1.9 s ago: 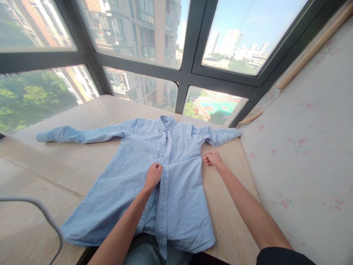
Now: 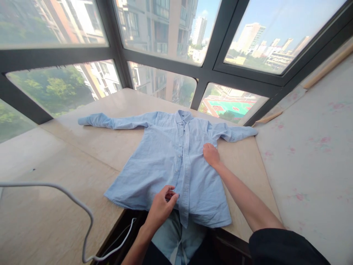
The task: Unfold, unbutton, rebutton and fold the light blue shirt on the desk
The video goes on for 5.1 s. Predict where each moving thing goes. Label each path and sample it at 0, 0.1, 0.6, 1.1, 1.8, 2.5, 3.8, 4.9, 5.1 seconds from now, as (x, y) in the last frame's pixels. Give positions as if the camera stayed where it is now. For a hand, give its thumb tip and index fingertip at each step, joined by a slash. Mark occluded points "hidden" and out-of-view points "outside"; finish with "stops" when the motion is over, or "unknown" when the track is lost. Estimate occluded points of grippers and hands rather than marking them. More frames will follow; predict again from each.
light blue shirt: (178, 159) (178, 159) (176, 158) (177, 158) (176, 158) (174, 160) (166, 156) (162, 155) (162, 156)
left hand: (178, 194)/(176, 190) (178, 200)/(177, 195) (182, 214)/(178, 202) (184, 210)/(177, 192) (176, 201)/(177, 191) (165, 182)/(164, 178) (152, 135)/(148, 130) (183, 127)/(180, 123) (189, 130)/(186, 125)
right hand: (203, 148)/(202, 148) (202, 152)/(200, 149) (191, 180)/(176, 176) (181, 175)/(180, 160) (176, 179)/(172, 166) (190, 159)/(187, 156) (181, 139)/(181, 134) (206, 126)/(206, 121) (206, 131)/(207, 126)

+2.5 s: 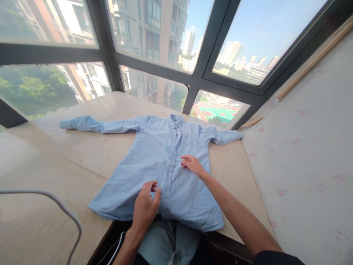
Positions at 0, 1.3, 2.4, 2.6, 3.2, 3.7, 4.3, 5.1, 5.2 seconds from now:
light blue shirt: (167, 164) (159, 161) (155, 160) (155, 161) (154, 160) stops
left hand: (159, 188)/(158, 184) (144, 140)/(140, 134) (176, 131)/(173, 127) (182, 134)/(179, 129) (179, 134)/(177, 129) unknown
right hand: (183, 163)/(180, 159) (174, 143)/(174, 138) (198, 130)/(198, 126) (198, 135)/(198, 131) (220, 141)/(224, 142) (194, 125)/(192, 125) (201, 137)/(200, 136) (196, 128)/(196, 129) (196, 127)/(197, 128)

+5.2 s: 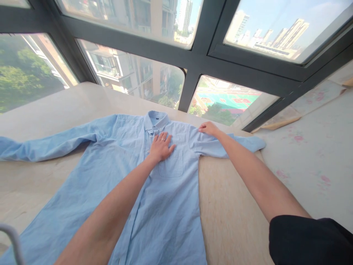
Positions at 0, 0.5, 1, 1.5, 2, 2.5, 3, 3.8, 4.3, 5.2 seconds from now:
right hand: (198, 131)/(199, 131) (203, 126)/(203, 129) (199, 128)/(199, 129) (233, 140)/(227, 135) (245, 142)/(245, 143) (226, 145)/(217, 137) (208, 155)/(206, 156) (212, 153)/(209, 153) (217, 155)/(217, 159) (250, 158)/(248, 159)

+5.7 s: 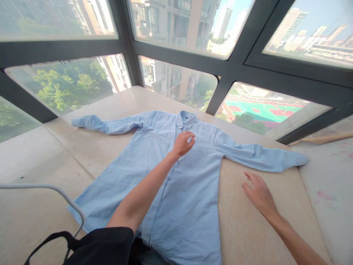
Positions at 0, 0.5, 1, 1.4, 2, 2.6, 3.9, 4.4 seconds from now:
light blue shirt: (168, 169) (167, 170) (166, 171) (166, 170) (169, 171) (167, 180) (168, 173) (168, 174)
left hand: (193, 138)/(196, 138) (129, 158)/(126, 152) (113, 163)/(111, 168) (107, 179)/(102, 180) (107, 184)/(103, 179) (162, 217)/(159, 201) (157, 196)/(155, 197) (160, 194)/(156, 200)
right hand: (246, 182)/(243, 173) (211, 194)/(214, 198) (210, 215)/(216, 219) (206, 231)/(214, 232) (218, 245)/(217, 234) (232, 257)/(226, 258) outside/(219, 241) outside/(216, 243)

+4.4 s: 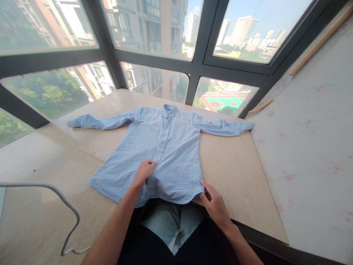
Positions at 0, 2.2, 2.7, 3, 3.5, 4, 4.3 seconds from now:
left hand: (157, 162)/(155, 167) (170, 116)/(167, 117) (167, 113)/(166, 116) (164, 117)/(163, 116) (173, 153)/(176, 150) (143, 182)/(146, 176) (145, 179)/(148, 173)

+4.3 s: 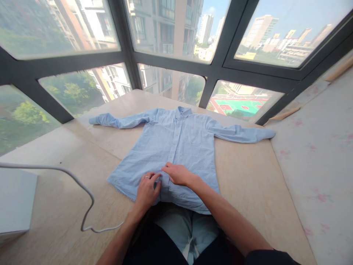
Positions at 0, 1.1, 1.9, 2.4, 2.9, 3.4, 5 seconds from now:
left hand: (159, 181)/(162, 174) (163, 181)/(164, 174) (167, 176)/(169, 178) (171, 172)/(172, 175) (170, 179)/(171, 175) (169, 175)/(170, 175) (168, 178)/(169, 176)
right hand: (170, 175)/(163, 172) (175, 177)/(172, 177) (172, 176)/(172, 177) (174, 175)/(172, 176) (176, 175)/(172, 177) (177, 143)/(170, 142) (179, 113)/(177, 109)

